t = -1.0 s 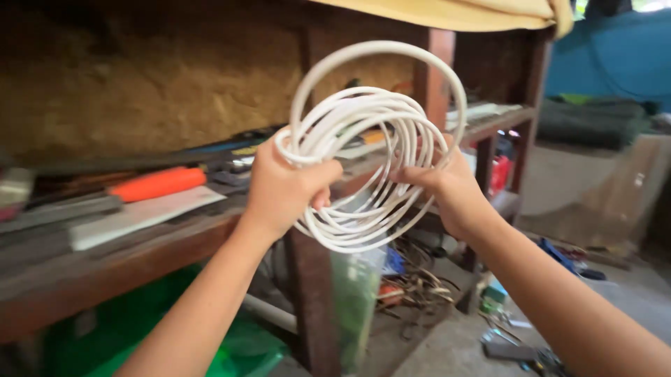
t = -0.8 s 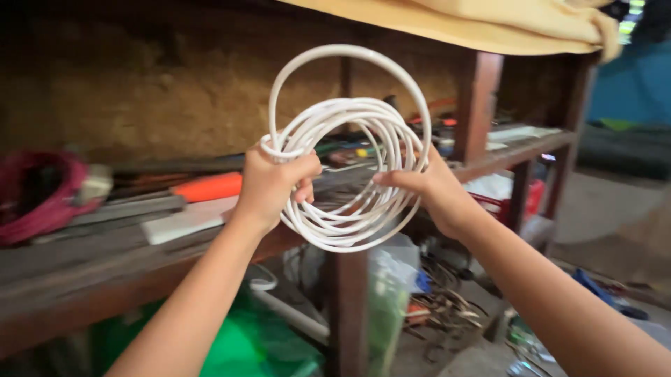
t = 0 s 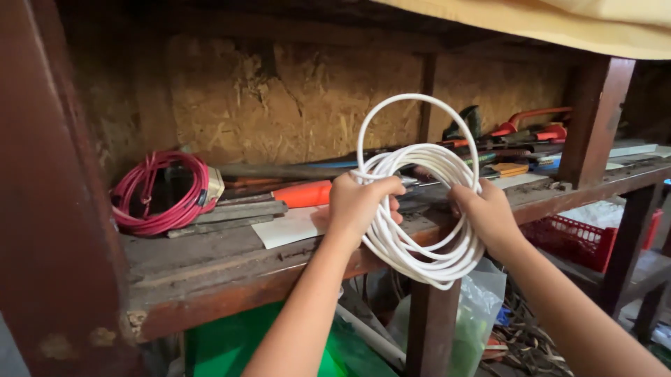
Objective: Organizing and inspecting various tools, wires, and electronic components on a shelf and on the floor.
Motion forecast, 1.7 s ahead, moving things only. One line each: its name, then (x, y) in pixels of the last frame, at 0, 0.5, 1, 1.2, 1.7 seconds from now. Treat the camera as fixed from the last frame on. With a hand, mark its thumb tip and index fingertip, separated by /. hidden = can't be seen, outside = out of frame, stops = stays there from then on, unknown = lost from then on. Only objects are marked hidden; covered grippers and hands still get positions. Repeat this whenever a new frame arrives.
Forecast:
coiled white cable: (419, 201) (421, 205) (430, 215) (432, 219) (447, 178)
left hand: (398, 186)/(396, 188) (405, 187)/(400, 190) (407, 191)/(396, 189) (411, 185)/(398, 184) (425, 165)/(401, 175)
right hand: (456, 190)/(455, 197) (455, 192)/(463, 188) (458, 201)/(457, 191) (456, 176)/(453, 189) (472, 163)/(458, 178)

